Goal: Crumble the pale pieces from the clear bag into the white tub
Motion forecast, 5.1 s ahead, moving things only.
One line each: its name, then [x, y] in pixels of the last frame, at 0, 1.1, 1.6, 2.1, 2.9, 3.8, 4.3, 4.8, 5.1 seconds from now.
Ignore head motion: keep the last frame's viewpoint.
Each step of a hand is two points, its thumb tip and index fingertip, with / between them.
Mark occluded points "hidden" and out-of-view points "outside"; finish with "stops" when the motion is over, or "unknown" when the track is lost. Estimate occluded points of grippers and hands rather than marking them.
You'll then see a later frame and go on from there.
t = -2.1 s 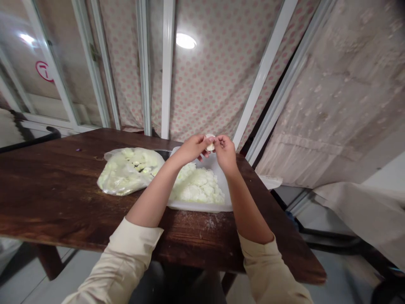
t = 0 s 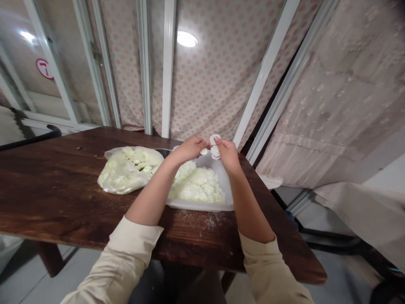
pale cauliflower piece: [215, 146] [211, 142] [209, 145] [212, 141] [213, 139] [212, 142] [213, 139] [213, 142] [217, 138]
left hand: [211, 142]/[208, 150] [213, 140]/[208, 147] [211, 136]/[205, 149] [213, 136]/[206, 147] [210, 132]/[201, 143] [220, 134]/[213, 152] [220, 135]/[215, 148] [219, 135]/[213, 151] [217, 132]/[211, 149]
right hand: [215, 136]/[217, 150] [217, 136]/[217, 149] [210, 137]/[208, 147] [214, 138]/[216, 148] [214, 137]/[216, 148] [212, 138]/[211, 147] [214, 135]/[212, 142] [214, 139]/[211, 146] [220, 133]/[217, 141]

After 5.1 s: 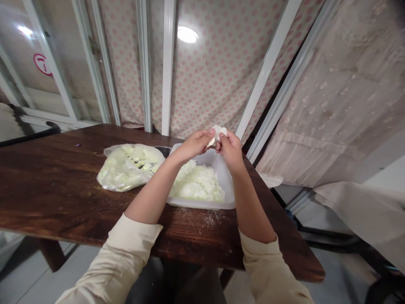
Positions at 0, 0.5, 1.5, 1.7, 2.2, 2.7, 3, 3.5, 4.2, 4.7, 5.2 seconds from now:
pale cauliflower piece: [217, 135] [210, 139] [217, 133] [218, 133] [214, 133] [211, 139] [211, 143] [206, 142] [207, 144] stops
left hand: [217, 129]/[211, 147] [216, 130]/[212, 149] [218, 127]/[211, 143] [216, 129]/[206, 141] [216, 125]/[212, 147] [212, 130]/[199, 143] [211, 130]/[197, 143] [211, 132]/[200, 144] [213, 135]/[200, 146] [214, 137]/[202, 147] [213, 138]/[203, 148]
right hand: [220, 131]/[217, 139] [209, 137]/[209, 147] [218, 132]/[216, 140] [220, 134]/[218, 142] [213, 134]/[212, 141] [211, 140]/[215, 150] [215, 147]/[220, 149] [208, 146]/[213, 151] [203, 151]/[204, 149] [203, 189]/[200, 182] [194, 191]/[196, 189]

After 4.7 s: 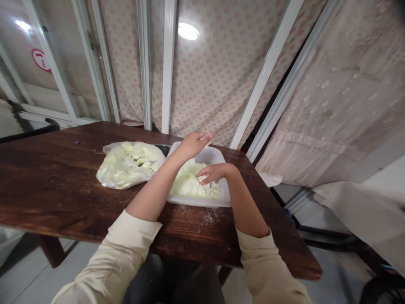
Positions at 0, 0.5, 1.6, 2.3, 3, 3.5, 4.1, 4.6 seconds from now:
right hand: [202, 188]/[199, 181] [193, 189]/[195, 187] [209, 138]/[199, 150] [216, 135]/[216, 142] [211, 139]/[215, 137] [216, 138]/[220, 136] [208, 139]/[214, 135] [216, 137]/[218, 135]

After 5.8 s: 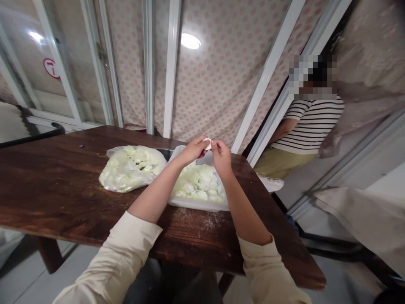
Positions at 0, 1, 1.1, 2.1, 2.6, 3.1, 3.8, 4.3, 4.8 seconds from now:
right hand: [211, 141]/[210, 147] [211, 141]/[211, 149] [213, 141]/[213, 150] [215, 141]/[214, 149] [212, 141]/[213, 148] [217, 140]/[216, 147] [217, 140]/[216, 145] [217, 141]/[218, 153] [212, 140]/[213, 149]

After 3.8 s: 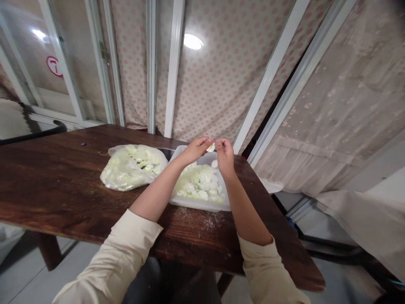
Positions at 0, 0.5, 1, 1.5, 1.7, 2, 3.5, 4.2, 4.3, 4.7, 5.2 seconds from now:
right hand: [218, 140]/[217, 146] [219, 142]/[219, 153] [214, 141]/[214, 149] [220, 140]/[218, 148] [216, 141]/[213, 149] [220, 142]/[219, 151] [221, 142]/[221, 151] [215, 142]/[213, 151] [215, 142]/[213, 149] [218, 143]/[215, 148] [214, 144]/[214, 155]

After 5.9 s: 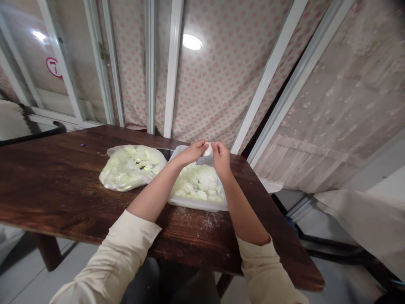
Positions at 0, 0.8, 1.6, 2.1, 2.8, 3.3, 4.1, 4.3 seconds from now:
left hand: [211, 145]/[206, 150] [208, 140]/[205, 146] [204, 145]/[207, 141] [205, 142]/[203, 145] [206, 142]/[202, 137] [203, 139]/[201, 138] [212, 144]/[206, 151] [213, 143]/[204, 151]

